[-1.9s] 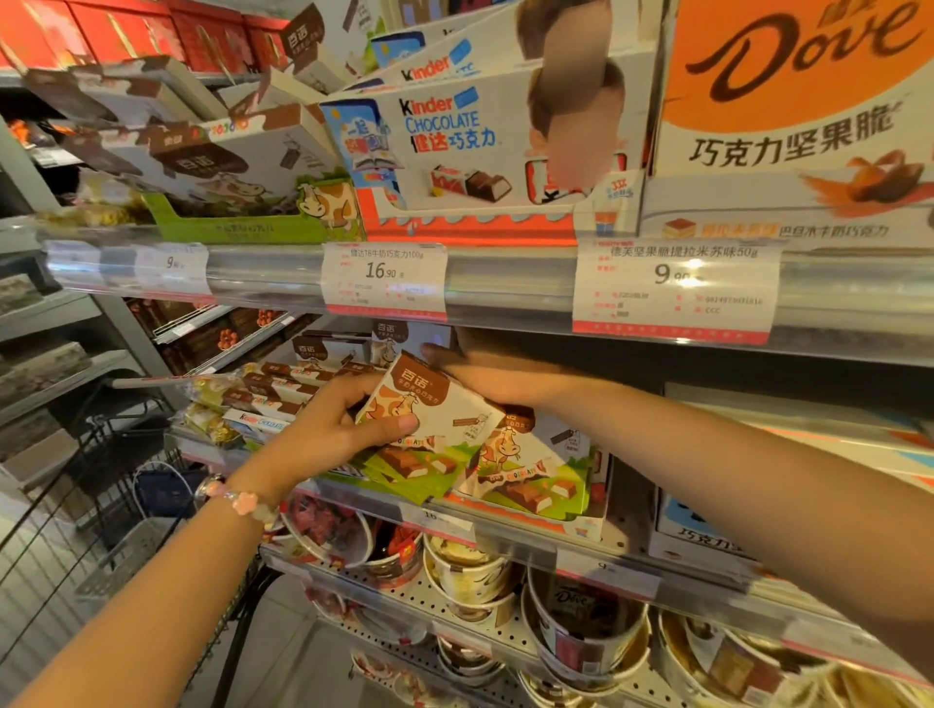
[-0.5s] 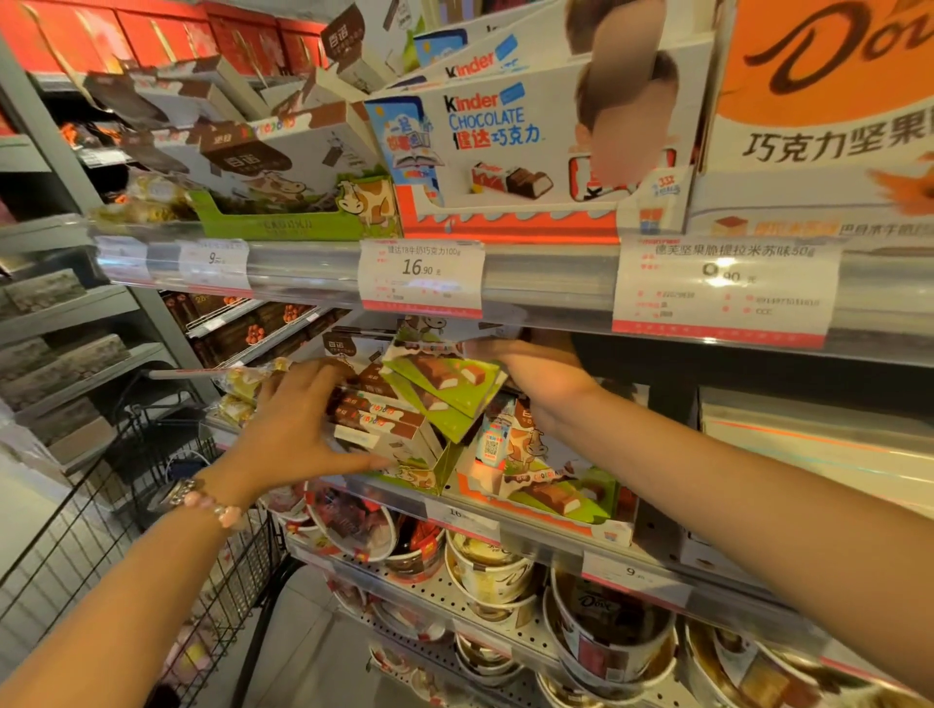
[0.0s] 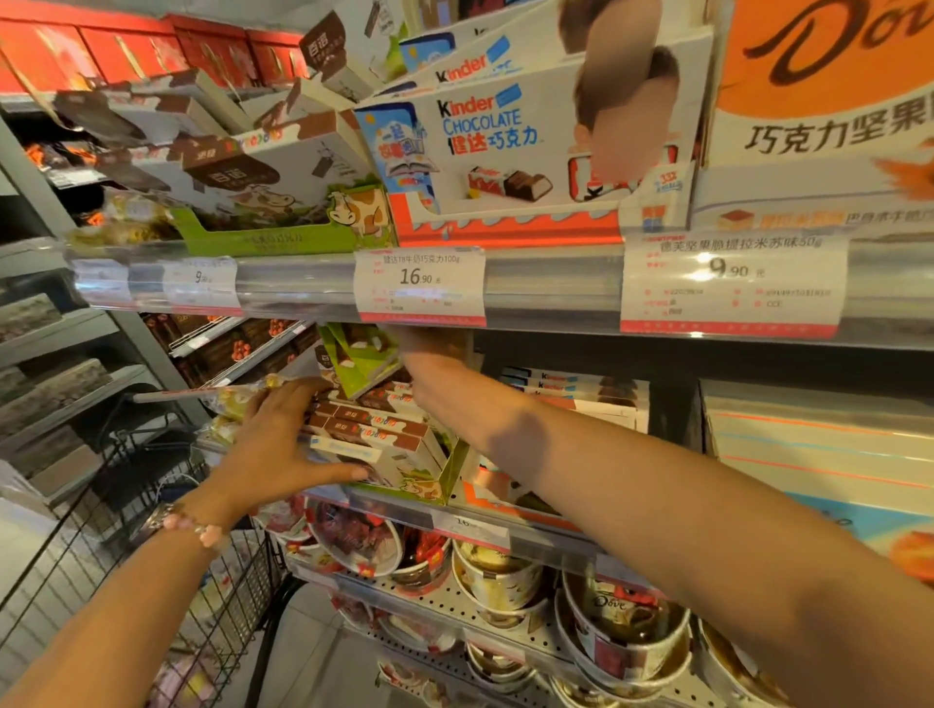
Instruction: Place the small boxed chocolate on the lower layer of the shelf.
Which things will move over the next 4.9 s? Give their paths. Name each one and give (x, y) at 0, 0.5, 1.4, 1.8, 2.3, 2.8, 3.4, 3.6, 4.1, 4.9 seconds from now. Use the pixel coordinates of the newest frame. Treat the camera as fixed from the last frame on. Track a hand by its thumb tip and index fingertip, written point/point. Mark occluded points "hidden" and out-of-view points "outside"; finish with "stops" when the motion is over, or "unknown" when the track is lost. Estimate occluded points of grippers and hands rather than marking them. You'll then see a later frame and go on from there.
green and white cow chocolate packs: (385, 367) (338, 348) (357, 376) (380, 410) stops
white Kinder chocolate box: hidden hidden hidden hidden (361, 409) (362, 411) (354, 389) (391, 390) (514, 402) (595, 412)
white Kinder chocolate box: (347, 451) (347, 451) (347, 451) (347, 451) (347, 451) (344, 461) (395, 476) (412, 495) (427, 510) (481, 528)
left hand: (369, 470)/(333, 385) (368, 468)/(322, 385) (344, 472)/(324, 369) (337, 467)/(314, 430) (340, 466)/(326, 452) (315, 459)/(305, 452) (371, 480)/(383, 453) (393, 498)/(413, 466) (410, 515)/(421, 482) (487, 526)/(479, 523)

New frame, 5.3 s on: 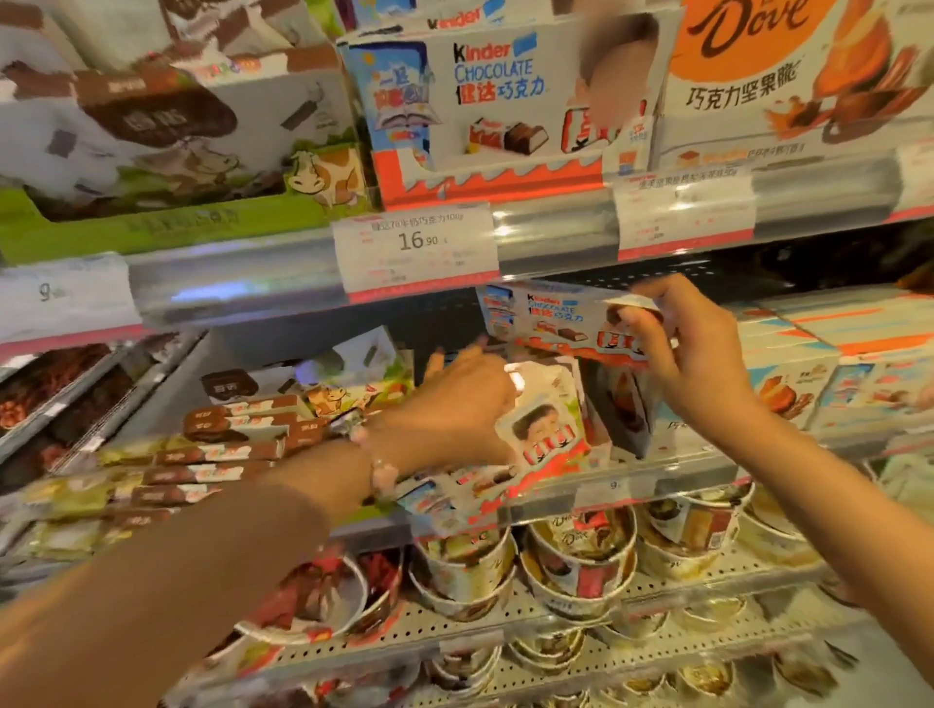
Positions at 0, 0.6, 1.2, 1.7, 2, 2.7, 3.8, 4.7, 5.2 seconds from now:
white Kinder chocolate box: (569, 323) (597, 306) (521, 357) (494, 354) (494, 354) hidden hidden hidden hidden
white Kinder chocolate box: (489, 460) (520, 461) (538, 475) (532, 471) (523, 467) (660, 335) (552, 322) (518, 358) (515, 356)
bunch of cow chocolate boxes: hidden hidden (564, 400) (559, 397) (551, 405) (534, 423) (547, 422) (534, 416) (513, 355)
left hand: (515, 453)/(491, 430) (536, 443)/(516, 420) (545, 455)/(540, 427) (549, 456)/(545, 426) (549, 452)/(541, 430) (520, 417)/(505, 413) (544, 423)/(521, 386) (534, 401)/(515, 385) (434, 389)/(410, 367)
right hand: (622, 304)/(623, 297) (655, 282)/(649, 262) (556, 318)/(549, 322) (546, 346)/(533, 326) (555, 447)/(539, 402) (721, 311)/(711, 295) (596, 301)/(593, 280) (543, 361)/(526, 325) (542, 337)/(533, 294)

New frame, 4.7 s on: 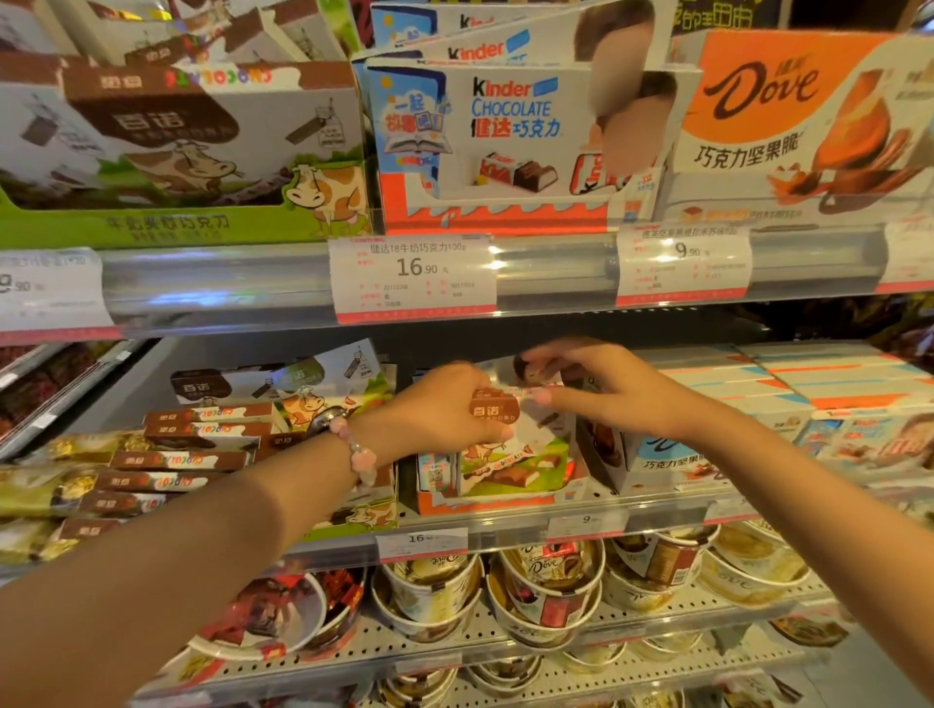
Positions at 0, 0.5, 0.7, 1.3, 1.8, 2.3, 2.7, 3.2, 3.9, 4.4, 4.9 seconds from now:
bunch of cow chocolate boxes: (514, 442) (500, 381) (455, 377) (325, 396) (319, 403) (314, 416) (306, 408) stops
white Kinder chocolate box: (873, 438) (873, 438) (873, 438) (873, 438) (873, 438) (873, 438) (873, 438) (873, 438) outside outside (906, 391)
left hand: (516, 429)/(498, 411) (418, 415)/(395, 387) (332, 552)/(333, 416) (285, 527)/(286, 440) (282, 524)/(280, 443) (278, 532)/(299, 397) (291, 549)/(294, 389) (467, 447)/(458, 396) (757, 441)/(748, 399) (743, 431)/(741, 392) (618, 456)/(566, 382)
right hand: (530, 393)/(515, 352) (531, 369)/(525, 325) (483, 380)/(483, 333) (348, 385)/(322, 353) (347, 401)/(319, 371) (345, 418)/(315, 386) (356, 443)/(356, 343) (566, 426)/(557, 395) (881, 423)/(863, 401) (910, 405)/(904, 397) (845, 382)/(804, 354)

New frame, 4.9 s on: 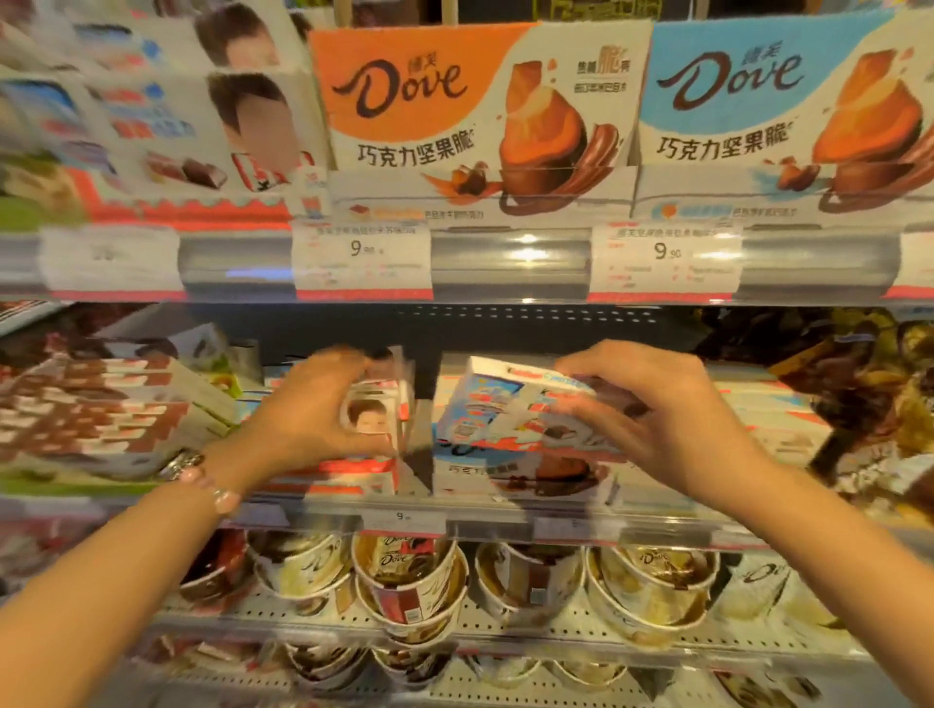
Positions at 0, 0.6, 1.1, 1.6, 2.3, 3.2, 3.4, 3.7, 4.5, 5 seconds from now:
white Kinder chocolate box: (533, 409) (302, 368) (300, 389) (324, 395) (316, 391) stops
blue Dove chocolate box: (522, 470) (522, 470) (522, 470) (522, 470) (522, 470) (535, 450) (548, 434) (526, 422) (453, 494) (474, 503)
orange Dove chocolate box: (752, 445) (752, 445) (752, 445) (752, 445) (752, 445) (706, 464) (718, 429) (699, 418) (524, 425) (535, 449)
left hand: (400, 455)/(386, 379) (315, 458)/(314, 422) (305, 463)/(306, 424) (318, 437)/(321, 388) (428, 424)/(431, 380) (553, 450)/(550, 418) (566, 430)/(551, 402) (553, 416)/(547, 383) (506, 489)/(497, 453) (528, 496)/(538, 452)
right hand: (558, 399)/(542, 367) (338, 363)/(319, 337) (302, 378)/(295, 370) (352, 400)/(310, 379) (540, 364)/(512, 348) (693, 455)/(685, 432) (708, 420)/(698, 405) (676, 402)/(646, 374) (491, 411)/(468, 373) (511, 421)/(491, 414)

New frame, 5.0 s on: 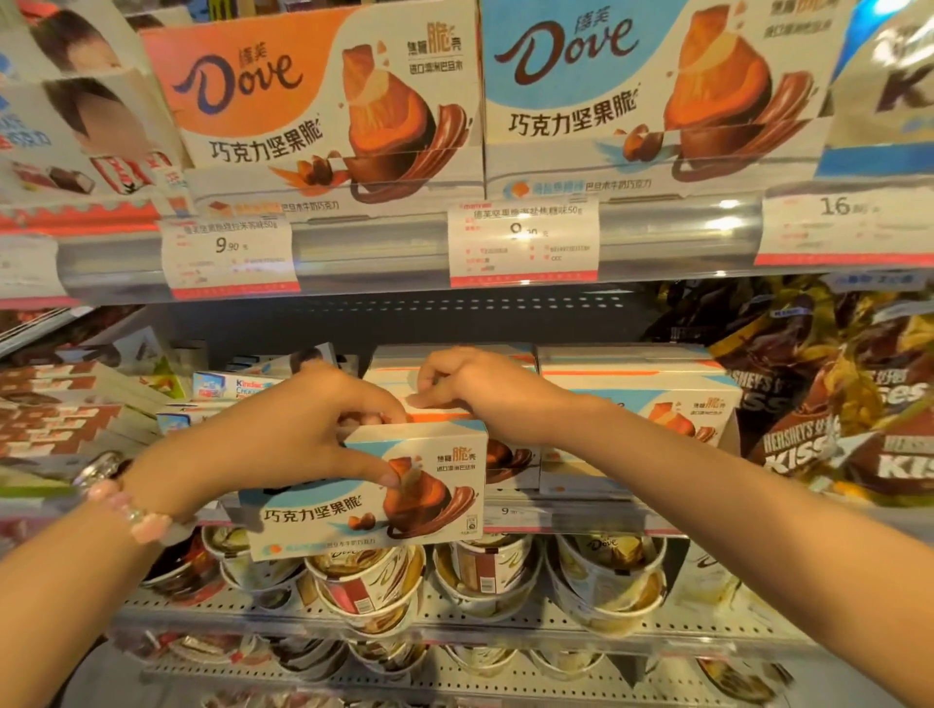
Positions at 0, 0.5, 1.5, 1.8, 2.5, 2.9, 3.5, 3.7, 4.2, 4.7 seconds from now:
blue Dove chocolate box: (365, 492) (471, 475) (638, 416) (632, 444) (640, 455) stops
blue Dove chocolate box: hidden hidden hidden hidden (456, 376) (451, 381) (464, 335) (532, 337) (648, 403) (653, 422)
left hand: (408, 483)/(430, 439) (502, 470)/(487, 376) (514, 436)/(529, 370) (514, 439)/(533, 379) (504, 438)/(514, 391) (505, 444)/(516, 396) (502, 451)/(503, 393) (514, 448)/(516, 389) (565, 408)/(555, 340) (563, 410)/(570, 384)
right hand: (426, 410)/(411, 404) (492, 449)/(456, 359) (670, 399)/(639, 373) (656, 414)/(624, 376) (502, 377)/(502, 383) (503, 388)/(519, 382) (557, 318)/(545, 312) (641, 331)/(621, 308) (767, 362)/(730, 354) (758, 386)/(721, 373)

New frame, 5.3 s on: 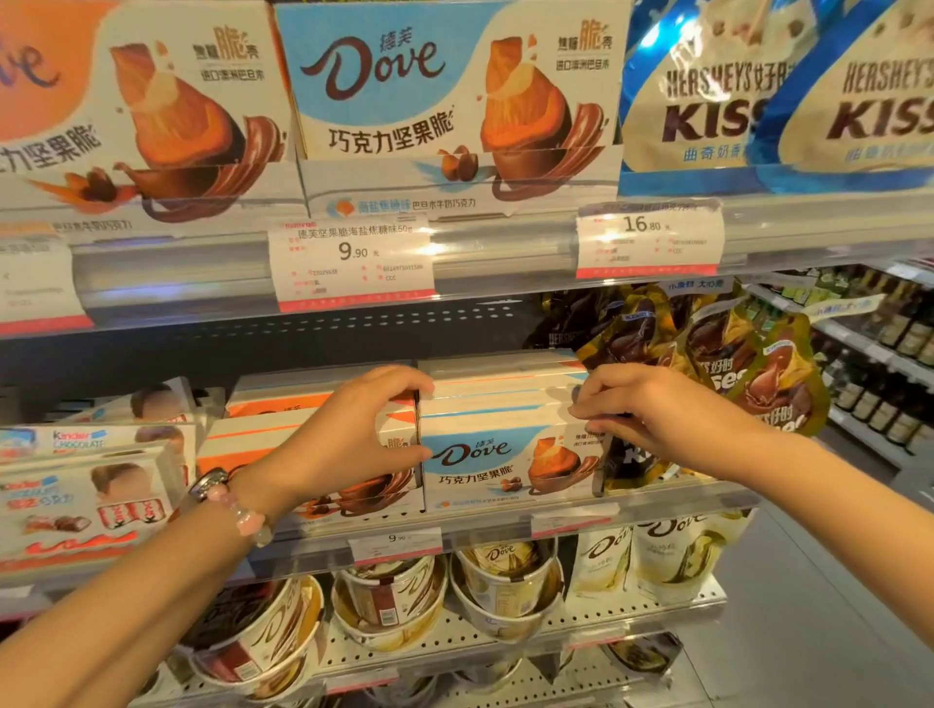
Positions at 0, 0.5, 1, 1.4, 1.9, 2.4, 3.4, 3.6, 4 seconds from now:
orange Dove chocolate box: (496, 378) (496, 378) (484, 379) (487, 376) (490, 374) (419, 348) (298, 391) (309, 399) (302, 393)
left hand: (431, 448)/(441, 400) (441, 455)/(448, 396) (442, 457)/(450, 402) (440, 450)/(442, 388) (440, 451)/(442, 400) (377, 474)/(367, 401) (307, 482)/(283, 391) (307, 457)/(289, 382) (244, 423)/(267, 367)
right hand: (586, 424)/(563, 410) (537, 364)/(521, 361) (518, 384)/(511, 365) (519, 380)/(512, 361) (517, 362)/(508, 355) (481, 347)/(473, 313) (283, 380)/(275, 370) (300, 386)/(276, 365) (356, 366)/(337, 345)

